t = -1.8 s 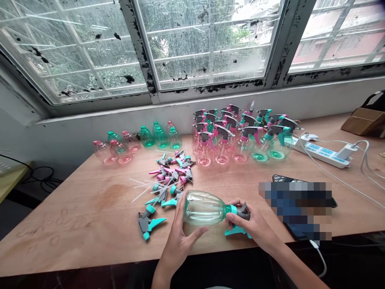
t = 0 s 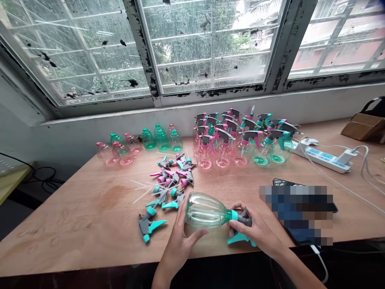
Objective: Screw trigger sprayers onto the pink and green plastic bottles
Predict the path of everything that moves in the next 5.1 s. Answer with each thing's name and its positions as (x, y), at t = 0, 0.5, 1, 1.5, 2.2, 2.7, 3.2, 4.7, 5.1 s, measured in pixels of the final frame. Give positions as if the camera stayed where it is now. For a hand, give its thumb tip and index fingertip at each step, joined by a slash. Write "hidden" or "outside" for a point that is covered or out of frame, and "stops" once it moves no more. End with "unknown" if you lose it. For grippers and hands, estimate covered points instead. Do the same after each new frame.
left hand: (205, 225)/(189, 194) (203, 223)/(189, 194) (205, 227)/(188, 195) (205, 226)/(188, 195) (203, 222)/(189, 194) (202, 222)/(188, 193) (200, 220)/(189, 194) (200, 221)/(190, 195) (197, 218)/(190, 196)

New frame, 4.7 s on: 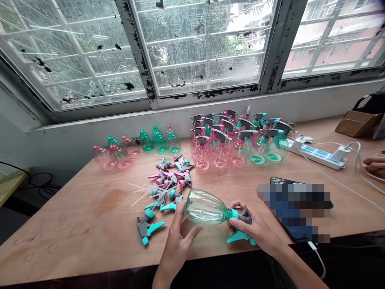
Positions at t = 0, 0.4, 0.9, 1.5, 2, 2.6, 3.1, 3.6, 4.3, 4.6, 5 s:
left hand: (199, 222)/(188, 197) (196, 219)/(188, 198) (195, 219)/(190, 200) (195, 219)/(189, 199) (196, 219)/(189, 198) (197, 220)/(190, 198) (194, 217)/(188, 198) (192, 216)/(191, 203) (198, 222)/(190, 204) (193, 217)/(188, 201) (197, 221)/(190, 203)
right hand: (230, 219)/(230, 213) (231, 218)/(231, 212) (229, 219)/(230, 213) (230, 217)/(231, 212) (230, 218)/(231, 213) (229, 217)/(231, 212) (227, 221)/(229, 215) (225, 227)/(228, 219) (228, 224)/(232, 220) (224, 222)/(228, 216) (227, 218)/(231, 214)

